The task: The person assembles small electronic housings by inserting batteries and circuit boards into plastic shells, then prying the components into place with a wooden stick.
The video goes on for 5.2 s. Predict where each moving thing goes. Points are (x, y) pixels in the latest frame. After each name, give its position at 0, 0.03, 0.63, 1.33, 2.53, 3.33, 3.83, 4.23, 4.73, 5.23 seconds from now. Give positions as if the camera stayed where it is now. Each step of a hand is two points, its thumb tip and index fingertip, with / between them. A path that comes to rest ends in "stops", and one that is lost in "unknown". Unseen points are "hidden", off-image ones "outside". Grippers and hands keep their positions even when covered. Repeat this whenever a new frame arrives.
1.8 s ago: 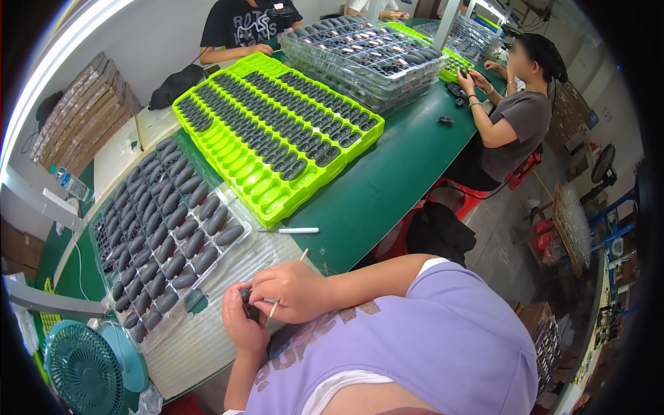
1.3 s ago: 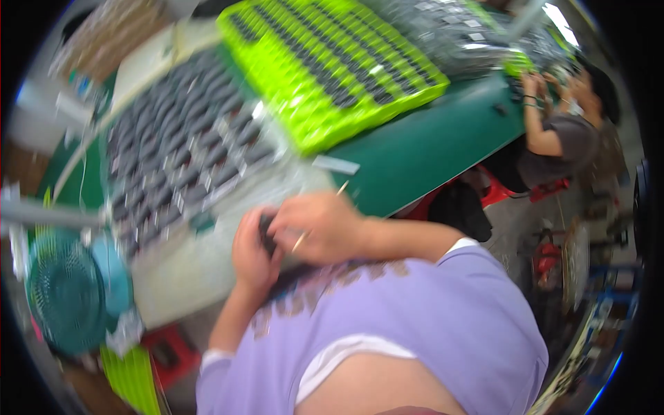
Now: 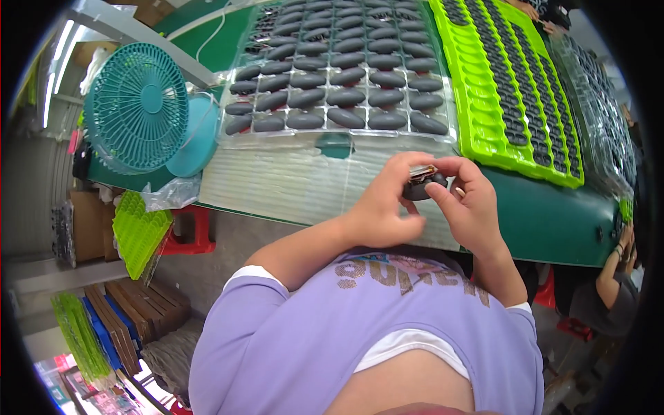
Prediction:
assembled dark oval case: (423, 185) (429, 184) (248, 48) (249, 54) (254, 57) stops
wooden stick: (460, 192) (461, 189) (486, 169) (561, 143) (524, 171) (574, 251) (582, 254) (570, 207) (524, 117) hidden
dark oval plastic lid: (517, 140) (517, 140) (517, 140) (517, 140) (474, 177) (575, 216) (593, 230) (599, 228) stops
dark oval plastic lid: (515, 128) (515, 128) (515, 128) (515, 128) (515, 128) (515, 128) (515, 128) (515, 128) (508, 121) (597, 202)
left hand: (424, 214)/(429, 171) (423, 208)/(431, 167) (248, 56)/(250, 42) (254, 54)/(245, 45) (460, 180)/(458, 169) (450, 189)/(453, 175) (448, 193)/(449, 183) (449, 203)/(450, 194) (424, 207)/(426, 198) (431, 207)/(431, 199)
right hand: (430, 189)/(434, 166) (429, 186)/(434, 162) (462, 153)/(469, 137) (544, 133)/(544, 131) (493, 174)/(488, 164) (579, 224)/(579, 221) (594, 236)/(592, 238) (565, 173)/(564, 175) (511, 121)/(511, 115) (594, 206)/(594, 205)

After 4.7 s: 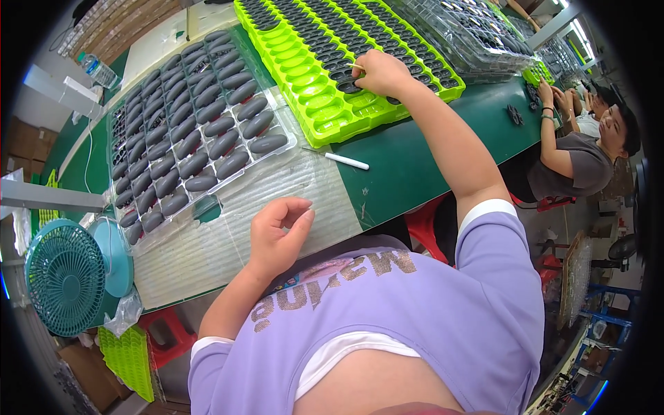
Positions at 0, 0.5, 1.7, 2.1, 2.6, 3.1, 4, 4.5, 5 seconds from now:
wooden stick: (371, 71) hidden (380, 65) (398, 83) (392, 157) (404, 171) (367, 158) (328, 137) (336, 145)
dark oval plastic lid: (353, 86) (496, 93) (507, 113) stops
dark oval plastic lid: (342, 76) (342, 76) (344, 74) (364, 84) (366, 173) (370, 199) (325, 179) (289, 153) (295, 157)
left hand: (308, 216)/(305, 206) (315, 211)/(313, 204) (306, 214)/(304, 206) (310, 212)/(308, 205) (335, 208)/(330, 194) (359, 227)/(347, 206) (307, 194)/(301, 184) (274, 169)/(267, 165) (282, 171)/(275, 172)
right hand: (361, 83)/(359, 77) (496, 98)/(496, 97) (355, 70)/(353, 66) (384, 79)/(379, 70) (381, 155)/(372, 150) (376, 177)/(366, 177) (329, 183)/(314, 157) (287, 171)/(269, 138) (302, 177)/(282, 143)

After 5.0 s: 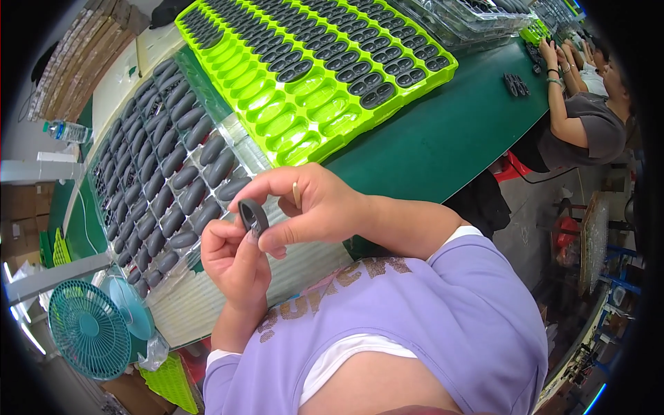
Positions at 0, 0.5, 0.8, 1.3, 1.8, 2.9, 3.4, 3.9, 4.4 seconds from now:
wooden stick: (297, 195) (336, 179) (342, 177) (307, 203) (308, 194) (304, 190) (305, 190) (304, 188) (301, 194)
dark oval plastic lid: (254, 221) (280, 206) (301, 208) (316, 183) (314, 167) (269, 174) (270, 179) (270, 177) (267, 193)
inner housing with circuit board: hidden hidden hidden hidden (114, 204) (236, 230) (231, 214) (236, 208) (256, 231)
left hand: (247, 232)/(240, 234) (235, 230)/(236, 227) (217, 224)/(218, 224) (109, 226)/(111, 225) (116, 215)/(111, 206) (221, 212)/(234, 188) (200, 203)/(226, 195) (223, 218)/(233, 185) (260, 243)/(243, 213)
right hand: (264, 244)/(236, 209) (300, 248)/(252, 186) (327, 252)/(269, 192) (340, 204)/(294, 156) (334, 179)/(293, 142) (276, 173)/(250, 161) (276, 179)/(252, 166) (275, 180)/(252, 163) (275, 203)/(250, 178)

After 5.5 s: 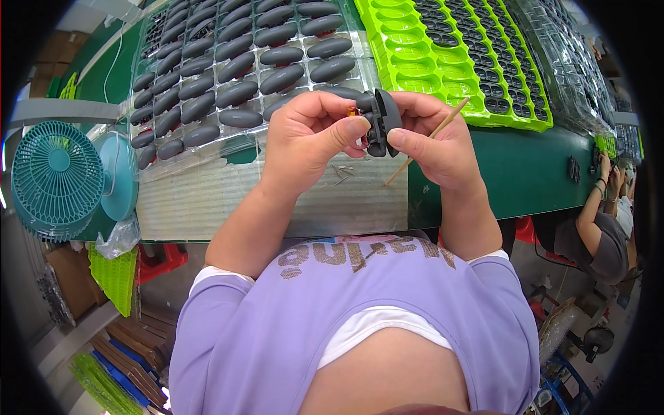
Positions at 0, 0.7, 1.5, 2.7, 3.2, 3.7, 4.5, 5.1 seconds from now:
wooden stick: (426, 141) (424, 141) (420, 103) (364, 188) (350, 200) (352, 182) (377, 168) (395, 190)
dark oval plastic lid: (388, 121) (386, 122) (377, 122) (312, 198) stops
inner housing with circuit board: (367, 123) (367, 124) (357, 117) (309, 185) (311, 192) (312, 191) (316, 189) (317, 188)
small metal hinge pin: hidden hidden hidden hidden (322, 204) (325, 201) (330, 196) (331, 194)
left hand: (358, 122)/(353, 107) (361, 124)/(353, 109) (370, 149)/(365, 94) (318, 209)/(315, 176) (319, 214)/(316, 184) (318, 216)/(319, 187) (321, 211)/(320, 184) (321, 206)/(319, 182)
right hand: (393, 137)/(376, 98) (390, 137)/(373, 99) (364, 131)/(378, 103) (351, 189)/(344, 185) (335, 203)/(337, 194) (335, 201)/(336, 188) (358, 182)/(364, 176) (351, 194)/(361, 193)

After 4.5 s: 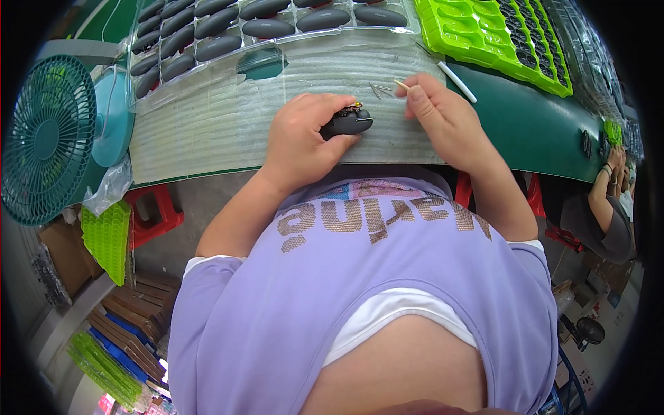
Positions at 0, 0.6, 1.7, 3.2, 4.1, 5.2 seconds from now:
wooden stick: (417, 93) (434, 119) hidden (419, 120) (481, 106) (457, 133)
white-handled metal pick: (454, 79) (454, 79) (454, 79) (454, 79) (451, 74) (410, 124)
right hand: (397, 105)/(401, 102) (387, 120)/(397, 120) unknown

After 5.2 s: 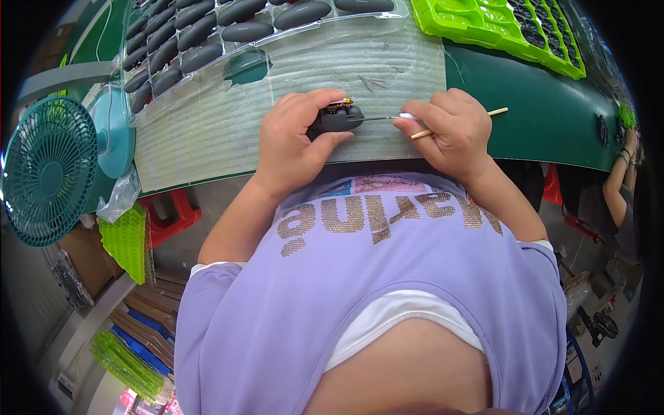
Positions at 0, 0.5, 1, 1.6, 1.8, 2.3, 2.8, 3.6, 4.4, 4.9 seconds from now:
wooden stick: (460, 123) (457, 123) (457, 122) (458, 122) (465, 127) (433, 124) stops

